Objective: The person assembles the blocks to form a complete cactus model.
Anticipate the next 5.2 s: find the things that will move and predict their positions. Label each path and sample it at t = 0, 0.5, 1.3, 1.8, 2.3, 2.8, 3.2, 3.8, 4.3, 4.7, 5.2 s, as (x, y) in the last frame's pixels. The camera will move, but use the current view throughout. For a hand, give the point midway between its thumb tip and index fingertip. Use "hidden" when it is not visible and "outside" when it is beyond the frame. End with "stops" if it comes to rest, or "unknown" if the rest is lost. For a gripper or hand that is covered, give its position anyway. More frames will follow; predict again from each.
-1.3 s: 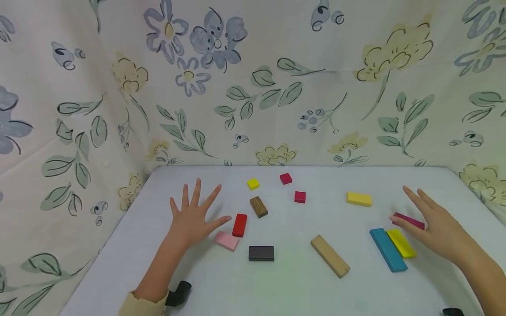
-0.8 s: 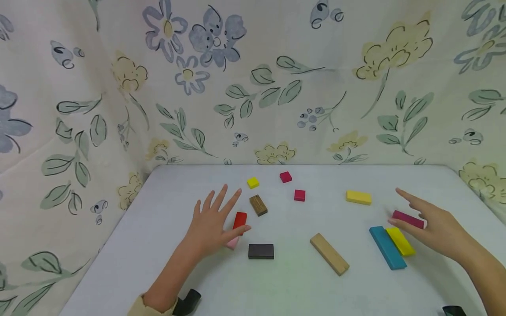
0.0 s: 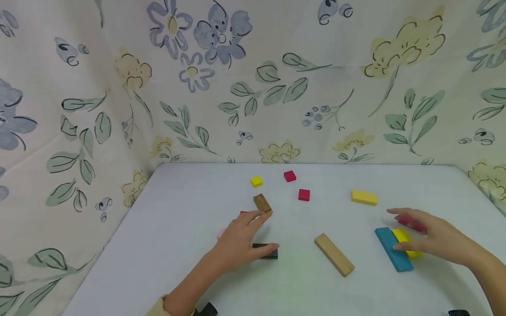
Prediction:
long natural wood block: (334, 255) (334, 255) (334, 255) (336, 254) (331, 255) (327, 252) (324, 253) (316, 261) (316, 272) stops
long blue block: (394, 249) (393, 249) (387, 245) (382, 240) (377, 237) (367, 233) (357, 228) (351, 233) (338, 231) (329, 231) (320, 232)
left hand: (274, 230) (301, 240) (334, 250) (339, 257) (334, 257) (326, 254) (323, 255) (315, 263) (315, 274) stops
right hand: (392, 229) (388, 234) (384, 231) (380, 228) (374, 226) (366, 222) (358, 219) (352, 228) (340, 228) (331, 227) (324, 229)

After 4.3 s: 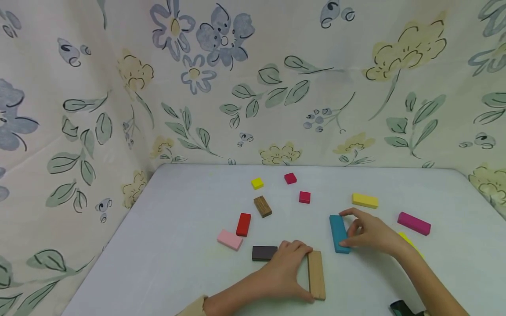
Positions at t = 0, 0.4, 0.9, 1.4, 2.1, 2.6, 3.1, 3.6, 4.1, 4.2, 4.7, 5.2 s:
long blue block: (339, 233) (330, 233) (321, 235) (316, 234) stops
left hand: (316, 277) (316, 278) (315, 277) (315, 276) (314, 276) (313, 277) (314, 278) (314, 258) (319, 248) (320, 248) (319, 253) (319, 253)
right hand: (340, 230) (332, 229) (325, 231) (319, 232) (317, 230) (317, 231) (318, 231) (340, 226) (374, 219) (379, 220) (399, 223) (404, 237)

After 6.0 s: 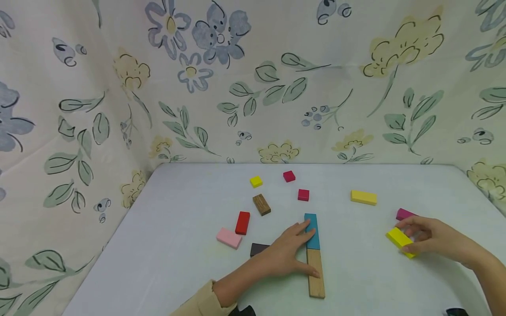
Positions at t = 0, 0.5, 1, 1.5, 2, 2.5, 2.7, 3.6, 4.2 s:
bright yellow rectangular block: (402, 242) (399, 240) (400, 239) (391, 236) (376, 231) (361, 227) (356, 225) (337, 221) (331, 221)
right hand: (401, 238) (399, 237) (397, 237) (387, 234) (374, 230) (359, 226) (354, 225) (336, 222) (328, 221)

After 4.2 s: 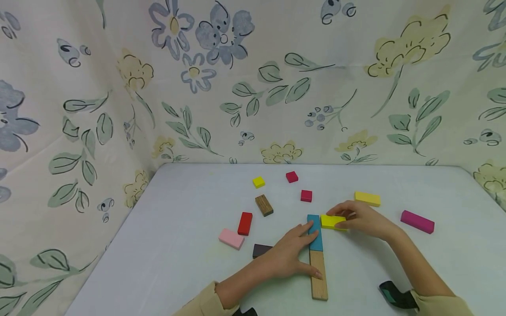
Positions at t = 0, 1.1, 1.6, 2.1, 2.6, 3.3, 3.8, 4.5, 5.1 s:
magenta rectangular block: (417, 221) (417, 221) (417, 221) (417, 221) (417, 221) (417, 221) (419, 222) (411, 225) (398, 226)
right hand: (332, 223) (330, 223) (333, 220) (356, 214) (381, 208) (419, 203) (422, 212) (415, 217) (401, 219)

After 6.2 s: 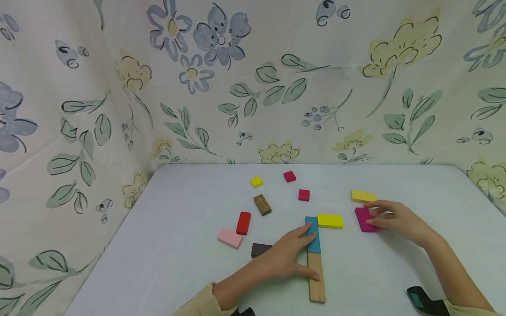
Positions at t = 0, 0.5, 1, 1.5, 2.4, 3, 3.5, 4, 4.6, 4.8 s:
magenta rectangular block: (366, 219) (354, 214) (343, 206) (340, 203) (336, 206) stops
right hand: (368, 215) (355, 210) (344, 204) (340, 200) (336, 203) (328, 209) (328, 211) (328, 212) (332, 205) (333, 206)

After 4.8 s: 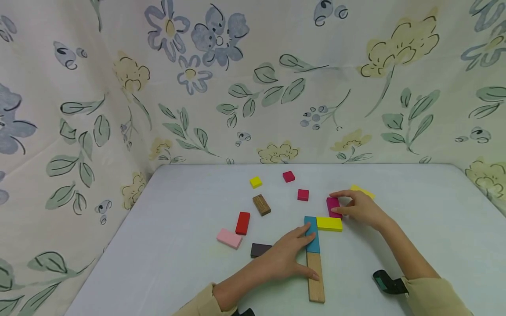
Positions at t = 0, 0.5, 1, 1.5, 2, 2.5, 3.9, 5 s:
pale yellow rectangular block: (362, 191) (362, 191) (362, 191) (360, 194) (357, 197) (352, 195) (334, 187) (332, 188)
right hand: (332, 206) (334, 205) (348, 194) (365, 188) (362, 195) (356, 193) (338, 185) (335, 187)

